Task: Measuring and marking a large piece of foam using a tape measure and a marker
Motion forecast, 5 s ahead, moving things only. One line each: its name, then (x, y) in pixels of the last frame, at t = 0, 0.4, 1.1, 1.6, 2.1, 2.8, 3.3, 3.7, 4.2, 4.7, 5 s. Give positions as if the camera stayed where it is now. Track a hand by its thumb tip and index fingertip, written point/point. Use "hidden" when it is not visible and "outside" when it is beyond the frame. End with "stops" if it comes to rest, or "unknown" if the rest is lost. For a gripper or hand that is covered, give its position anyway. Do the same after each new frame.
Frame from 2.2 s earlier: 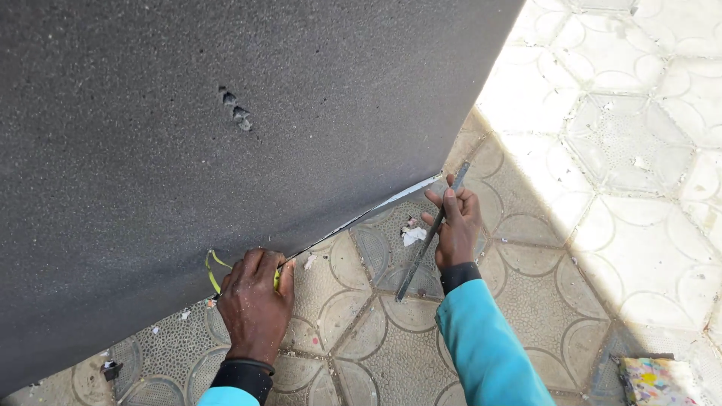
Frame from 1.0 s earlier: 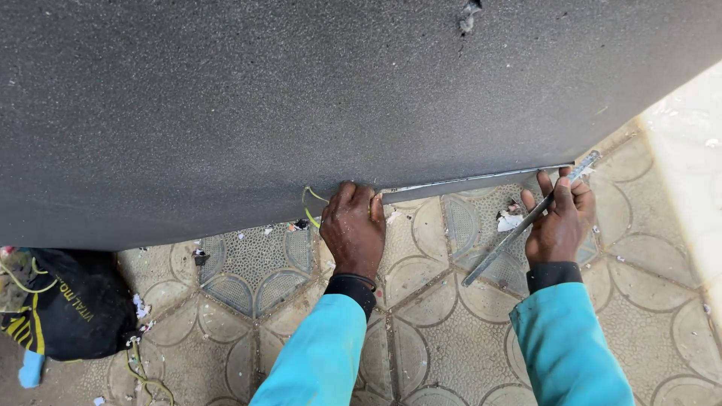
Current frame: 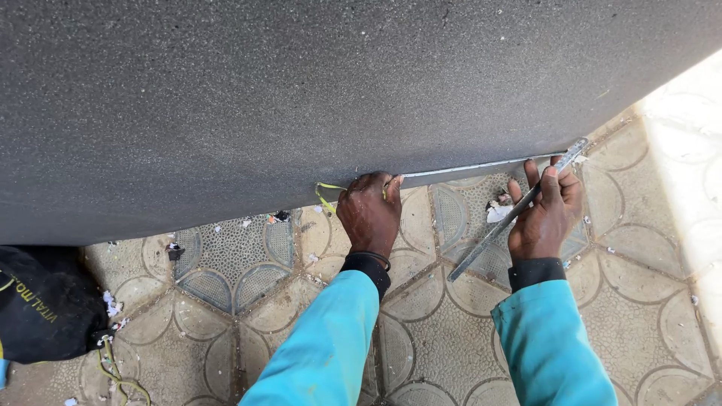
yellow tape measure: (386, 187) (384, 189) (384, 189) (385, 190) (385, 189) (386, 187) (384, 188) (375, 192) (372, 203) (369, 211) (320, 249)
thin hacksaw blade: (518, 210) (527, 221) (427, 226) (426, 228) (422, 219) (414, 208) (415, 210) (416, 206) (414, 209) (420, 215) (414, 200)
left hand: (401, 179)/(389, 183) (398, 176)/(389, 185) (396, 179)/(387, 182) (396, 177)/(388, 182) (397, 176)/(388, 182) (397, 177)/(389, 182) (398, 176)/(391, 180) (397, 178)/(394, 181) (393, 181)/(397, 184) (388, 195)/(392, 196) (349, 225)/(354, 227)
right hand: (551, 170)/(551, 175) (561, 184)/(562, 189) (430, 238)/(433, 237) (426, 235)/(428, 222) (423, 227)/(428, 229) (415, 215)/(420, 217) (417, 216)/(421, 219) (416, 209)/(421, 214) (416, 211)/(421, 215) (420, 221)/(424, 225) (419, 214)/(423, 217)

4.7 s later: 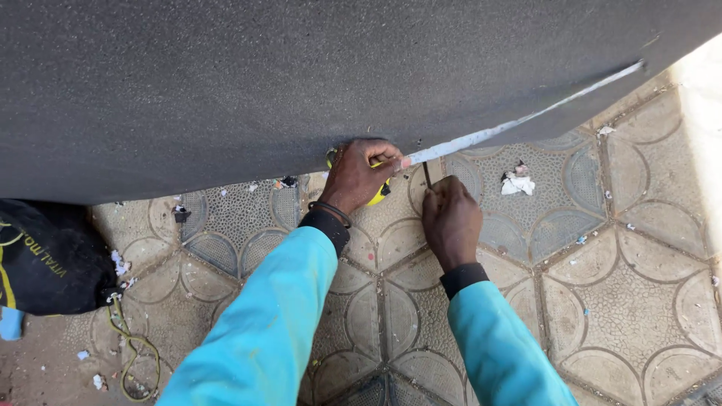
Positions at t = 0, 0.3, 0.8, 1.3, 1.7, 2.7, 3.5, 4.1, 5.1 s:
yellow tape measure: (378, 178) (326, 216) (174, 209) hidden hidden outside outside outside hidden
thin hacksaw blade: (430, 186) (425, 169) (573, 208) hidden outside outside outside outside outside
left hand: (398, 162)/(402, 163) (356, 192)/(362, 195) (231, 209)/(232, 220) unknown
right hand: (430, 193)/(434, 196) (430, 184)/(434, 188) (574, 213)/(580, 212) unknown

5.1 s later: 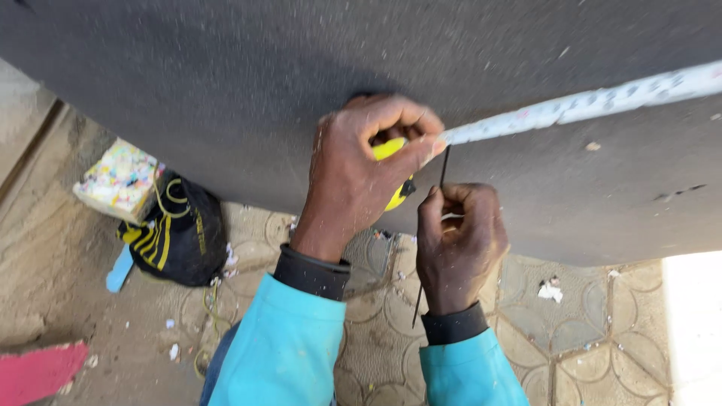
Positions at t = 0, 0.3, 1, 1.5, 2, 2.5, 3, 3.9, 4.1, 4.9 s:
yellow tape measure: (391, 158) (384, 159) outside outside outside outside outside outside outside (391, 239)
thin hacksaw blade: (439, 197) (479, 273) outside outside (658, 89) (587, 26) (561, 64) (500, 194) (497, 280) (470, 302)
left hand: (438, 143)/(433, 148) (436, 152)/(427, 157) outside outside outside outside outside outside outside (393, 241)/(395, 239)
right hand: (437, 198)/(440, 208) (499, 233)/(507, 240) outside outside (652, 103)/(687, 71) (594, 15)/(615, 5) (561, 68)/(572, 54) (505, 198)/(510, 195) (540, 246)/(550, 250) (508, 272)/(511, 273)

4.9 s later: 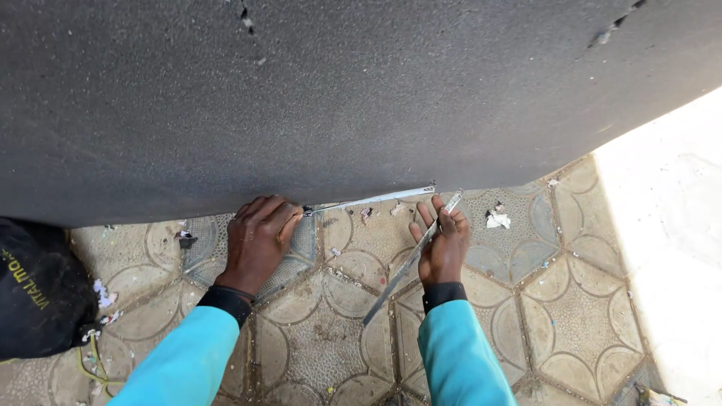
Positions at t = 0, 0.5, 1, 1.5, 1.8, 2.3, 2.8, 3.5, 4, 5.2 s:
yellow tape measure: (296, 212) (297, 212) (292, 204) (289, 198) (291, 200) (291, 200) (226, 211) (225, 207) (226, 208) hidden
thin hacksaw blade: (412, 258) (414, 248) (407, 239) (401, 263) (309, 232) (308, 214) (310, 217) (312, 212) (312, 209) hidden
left hand: (298, 214)/(301, 211) (298, 216)/(300, 212) (294, 201)/(294, 203) (292, 196)/(291, 199) (292, 196)/(291, 197) (293, 195)/(294, 197) (249, 189)/(248, 187) (242, 184)/(244, 184) (242, 182)/(244, 182) unknown
right hand: (444, 212)/(447, 212) (443, 209)/(446, 206) (435, 202)/(438, 199) (416, 221)/(417, 220) (315, 238)/(315, 238) (312, 221)/(314, 221) stops

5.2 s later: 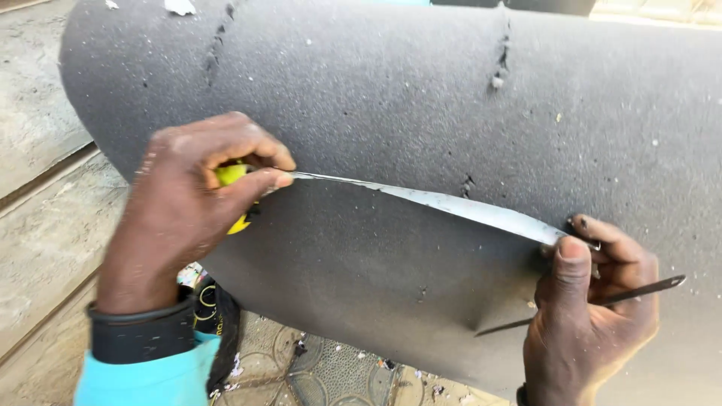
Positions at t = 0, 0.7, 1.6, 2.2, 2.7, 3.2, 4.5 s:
yellow tape measure: (232, 180) (164, 179) (206, 149) (166, 161) (177, 167) (172, 155) (193, 178)
thin hacksaw blade: (587, 304) (501, 254) (465, 313) (398, 229) (402, 229) (231, 230) (241, 257)
left hand: (289, 178)/(286, 176) (197, 145)/(205, 133) (204, 129)/(207, 123) (204, 129)/(209, 123) (208, 134)/(210, 127) (200, 136)/(200, 126) (170, 118)/(167, 108)
right hand: (579, 238)/(590, 224) (458, 192)/(486, 198) (540, 192)/(507, 224) (385, 238)/(417, 205) (390, 225)/(401, 207) (232, 184)/(231, 192) (238, 174)/(239, 190)

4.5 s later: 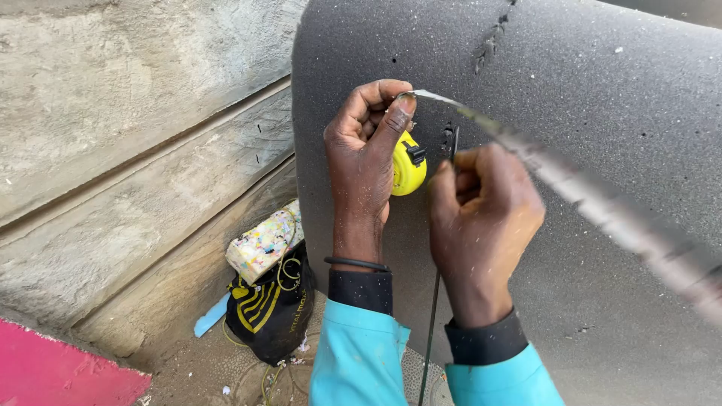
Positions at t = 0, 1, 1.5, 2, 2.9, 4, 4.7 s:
yellow tape measure: (406, 165) (366, 287) (383, 276) (395, 273) (393, 268) (383, 244) (387, 268)
thin hacksaw blade: (440, 254) outside (568, 405) outside (565, 360) (406, 259) (411, 265)
left hand: (410, 102)/(405, 92) (407, 273)/(408, 274) (395, 252)/(401, 253) (399, 245)/(407, 245) (395, 239)/(404, 237) (404, 234)/(409, 232) (401, 228)/(399, 219)
right hand: (451, 170)/(460, 187) outside (569, 372)/(573, 371) (569, 370)/(571, 368) (557, 357)/(563, 363) (408, 261)/(409, 267) (411, 268)/(412, 273)

